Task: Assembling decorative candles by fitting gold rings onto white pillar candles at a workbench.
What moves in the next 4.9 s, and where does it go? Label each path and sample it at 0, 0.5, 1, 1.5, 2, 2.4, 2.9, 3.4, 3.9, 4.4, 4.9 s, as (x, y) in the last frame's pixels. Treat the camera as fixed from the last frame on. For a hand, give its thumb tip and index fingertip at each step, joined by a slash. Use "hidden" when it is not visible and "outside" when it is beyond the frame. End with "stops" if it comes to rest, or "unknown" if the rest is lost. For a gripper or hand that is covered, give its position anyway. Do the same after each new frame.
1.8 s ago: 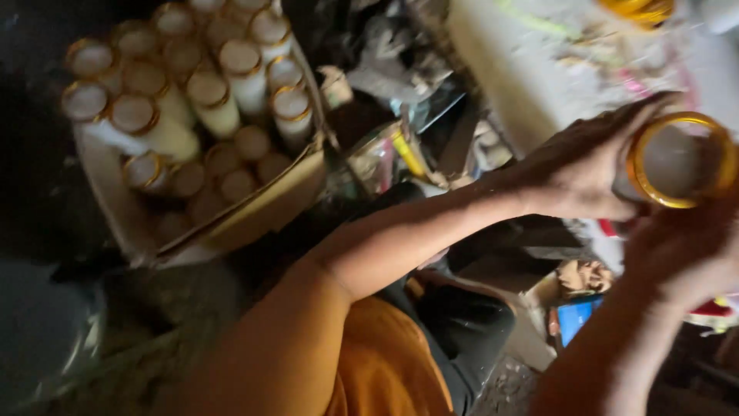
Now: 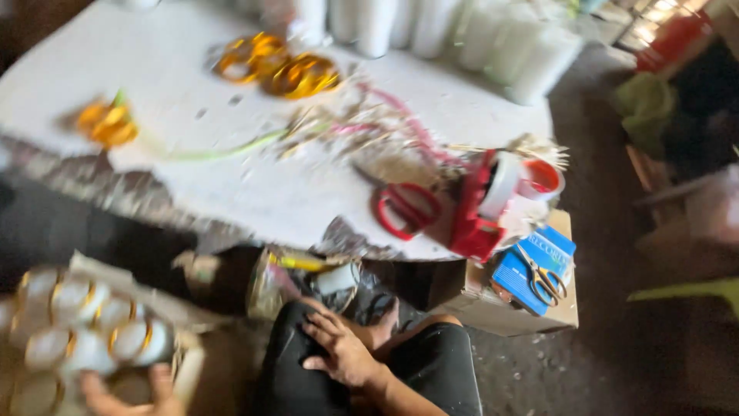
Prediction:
white glass candle: (375, 25) (375, 25) (374, 28) (349, 61) (348, 177) (351, 182) (355, 181) (356, 184) (355, 176) (356, 177) (361, 173)
red-handled scissors: (400, 205) (400, 205) (400, 205) (400, 205) (400, 205) (396, 206) (430, 201) (429, 188) (419, 204) (411, 177) (438, 194)
wooden wick-holder stick: hidden hidden hidden hidden (348, 152) (352, 155) (355, 149) (360, 147) (370, 132) (355, 148) (399, 126)
left hand: (181, 357)/(114, 358) (358, 106)/(337, 60) (374, 19)/outside (336, 43)/(319, 36) (352, 197)/(327, 169) (349, 222)/(305, 145) (376, 214)/(326, 158) (370, 221)/(330, 170) (365, 215)/(330, 176) (362, 214)/(327, 174) (374, 214)/(330, 168)
right hand: (307, 360)/(304, 320) (334, 331)/(339, 329) (325, 344)/(330, 339) (337, 328)/(340, 317) (381, 291)/(377, 289) (400, 207)/(400, 195) (436, 229)/(425, 186) (426, 222)/(423, 177) (406, 221)/(402, 189) (413, 202)/(395, 163) (416, 202)/(426, 177)

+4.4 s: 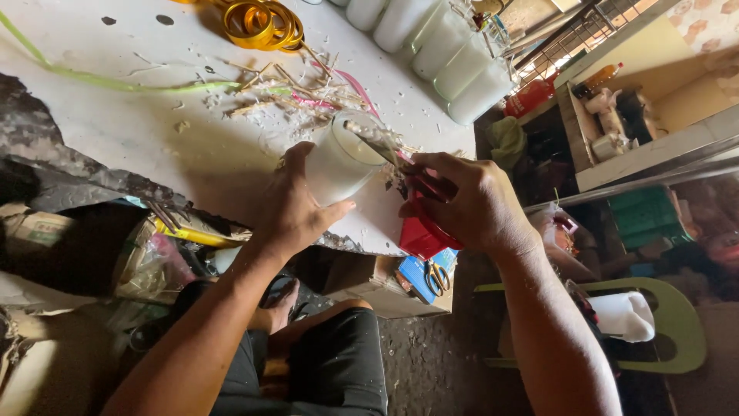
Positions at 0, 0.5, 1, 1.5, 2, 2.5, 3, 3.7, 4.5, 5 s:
white glass candle: (344, 159) (346, 155) (343, 157) (343, 157) (343, 157) (343, 157) (323, 182) (286, 249) (270, 236) (258, 230)
gold ring: hidden hidden hidden (237, 18) (216, 28) (331, 296) (367, 307) (302, 215) (345, 162) (350, 161)
red-handled scissors: (410, 173) (410, 191) (374, 184) (372, 184) (379, 191) (384, 186) stops
wooden wick-holder stick: (367, 133) (393, 119) hidden hidden hidden hidden hidden hidden hidden hidden
left hand: (346, 199)/(313, 149) (352, 200)/(314, 143) (297, 92)/(284, 73) (239, 45)/(250, 40) (225, 67)/(227, 54) (347, 285)/(346, 234) (345, 201)/(311, 173) (260, 230)/(281, 222) (239, 209)/(294, 229) (216, 230)/(288, 236)
right hand: (414, 198)/(406, 158) (395, 195)/(406, 173) (361, 190)/(373, 174) (367, 192)/(373, 177) (385, 192)/(388, 176) (349, 293)/(341, 273) (380, 312)/(385, 282) (329, 244)/(343, 180) (331, 193)/(366, 146) (338, 192)/(373, 154)

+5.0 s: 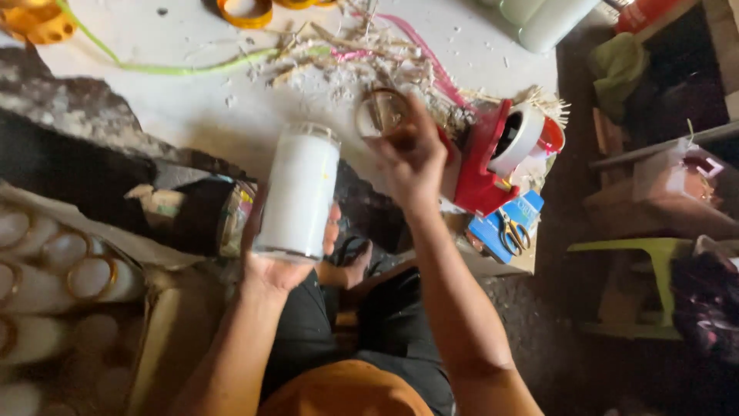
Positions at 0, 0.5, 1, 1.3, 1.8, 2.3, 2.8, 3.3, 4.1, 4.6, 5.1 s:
white glass candle: (298, 193) (291, 196) (286, 194) (301, 100) (311, 144) (295, 172) (304, 180) (296, 165) (292, 164) (287, 159) (296, 173)
gold ring: (383, 116) (366, 119) (377, 121) (418, 140) (418, 133) (401, 109) (358, 110) (312, 172) (293, 169) (384, 100) (350, 103)
left hand: (259, 195)/(325, 197) (254, 201)/(323, 200) (241, 199)/(304, 200) (305, 107)/(284, 98) (323, 174)/(246, 131) (310, 217)/(239, 177) (316, 227)/(253, 183) (308, 218)/(242, 174) (299, 217)/(242, 169) (289, 215)/(236, 170) (299, 218)/(245, 173)
right hand: (373, 150)/(408, 105) (354, 161)/(390, 105) (360, 163)/(397, 114) (404, 161)/(457, 127) (399, 166)/(453, 122) (384, 130)/(421, 91) (373, 125)/(392, 107) (332, 189)/(359, 130) (308, 186)/(333, 123) (363, 136)/(401, 96) (351, 139)/(383, 93)

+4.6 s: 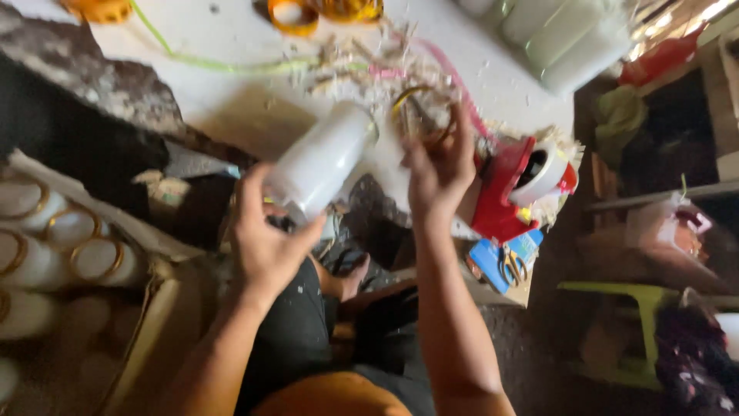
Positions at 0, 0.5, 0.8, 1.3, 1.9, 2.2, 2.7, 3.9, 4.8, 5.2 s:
white glass candle: (321, 162) (330, 176) (329, 179) (333, 182) (330, 185) (323, 183) (320, 173) (302, 207) (316, 231) (311, 199)
gold ring: (423, 117) (390, 115) (392, 122) (343, 178) (368, 158) (365, 156) (404, 130) (439, 137) (381, 186) (471, 138)
left hand: (315, 217)/(272, 167) (325, 221)/(283, 171) (328, 229)/(275, 177) (335, 236)/(279, 179) (329, 233)/(278, 175) (328, 233)/(278, 178) (317, 215)/(277, 177) (255, 233)/(262, 202) (255, 248)/(280, 216) (258, 213)/(264, 156)
right hand: (397, 148)/(440, 115) (385, 150)/(424, 110) (394, 158)/(433, 118) (355, 205)/(395, 147) (414, 152)/(463, 119) (400, 160)/(448, 121) (413, 144)/(461, 112) (427, 166)/(468, 124) (387, 198)/(432, 130) (452, 153)/(496, 124)

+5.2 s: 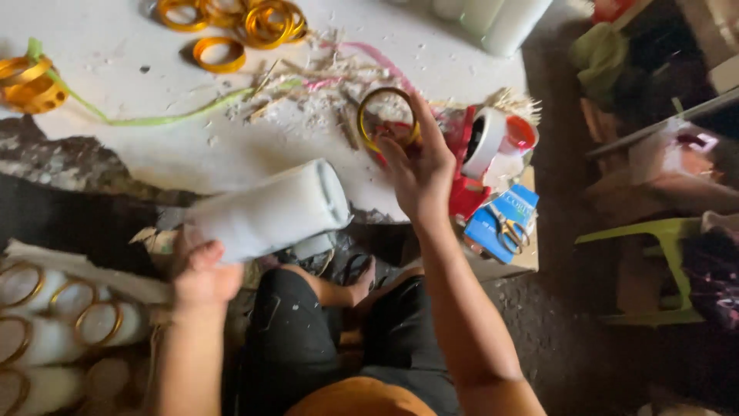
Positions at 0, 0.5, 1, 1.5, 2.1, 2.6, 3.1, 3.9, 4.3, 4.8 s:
white glass candle: (268, 213) (339, 153) (340, 150) (346, 153) (353, 150) (351, 156) (351, 153) stops
gold ring: (389, 120) (427, 121) (346, 120) (347, 123) (360, 122) (357, 126) (357, 123) (363, 122) stops
left hand: (216, 238)/(213, 184) (356, 175)/(327, 83) (358, 163)/(320, 80) (359, 166)/(328, 98) (363, 180)/(337, 71) (323, 136)/(323, 83) (346, 156)/(336, 91) (368, 161)/(334, 74) (460, 245)/(461, 231) (444, 175)/(486, 210)
right hand: (379, 138)/(409, 100) (434, 104)/(428, 100) (363, 96)/(350, 90) (366, 93)/(353, 81) (398, 138)/(398, 98) (380, 136)/(382, 98) (397, 145)/(397, 109) (405, 153)/(427, 102) (498, 173)/(503, 161) (477, 353)/(520, 349)

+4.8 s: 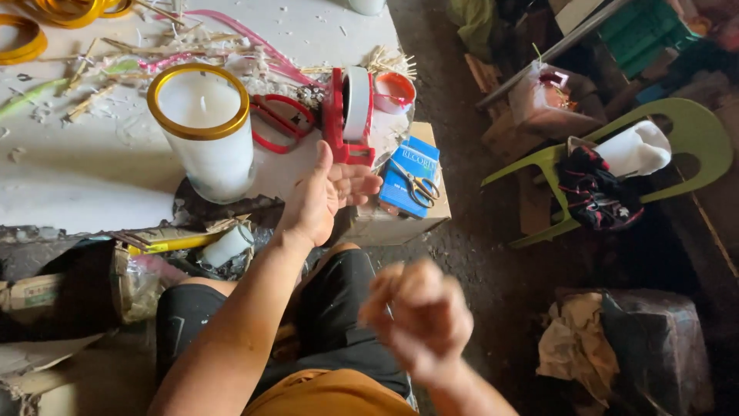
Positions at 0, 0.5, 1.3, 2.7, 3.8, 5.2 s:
gold ring: (199, 101) (199, 101) (199, 101) (174, 100) (194, 111) (200, 100)
strip of clear tape: (367, 237) (362, 243) (230, 142) (194, 110) hidden hidden
left hand: (321, 143)/(374, 170) (355, 163)/(363, 169) (127, 129)/(121, 125) (202, 166)/(117, 53) (215, 182)/(171, 50) (373, 211)/(375, 199)
right hand: (372, 314)/(404, 298) (366, 302)/(384, 300) (333, 158)/(325, 153) (215, 124)/(201, 99) (224, 138)/(203, 68) (361, 136)/(371, 110)

